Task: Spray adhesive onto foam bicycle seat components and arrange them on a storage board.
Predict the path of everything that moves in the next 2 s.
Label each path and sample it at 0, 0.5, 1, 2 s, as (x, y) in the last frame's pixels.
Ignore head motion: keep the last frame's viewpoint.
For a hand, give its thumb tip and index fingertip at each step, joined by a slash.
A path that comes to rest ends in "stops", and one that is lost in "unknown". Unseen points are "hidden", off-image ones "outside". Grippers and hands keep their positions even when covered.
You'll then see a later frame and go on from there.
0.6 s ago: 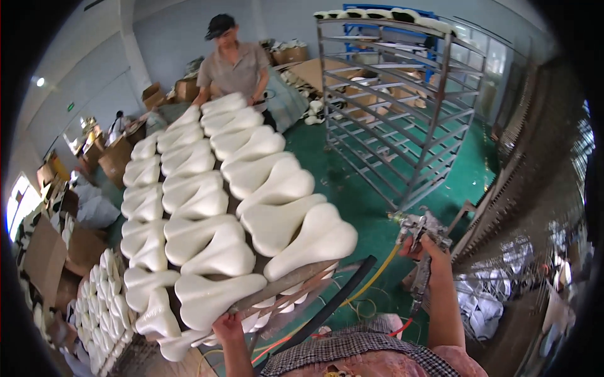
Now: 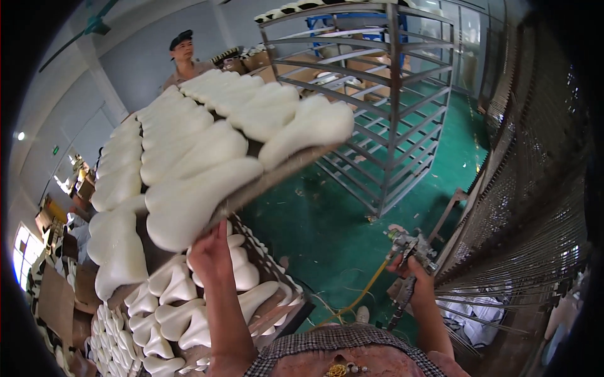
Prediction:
wooden board loaded with white foam bicycle seats: (198, 151) (257, 57) (260, 65) hidden
metal spray gun with yellow hose: (412, 251) (430, 234) (425, 236) (142, 348)
left hand: (209, 240)/(195, 213) (310, 73)/(294, 57) (346, 65)/(340, 58) outside
right hand: (412, 256)/(400, 255) (431, 242)/(422, 240) (422, 244)/(416, 244) (149, 355)/(148, 350)

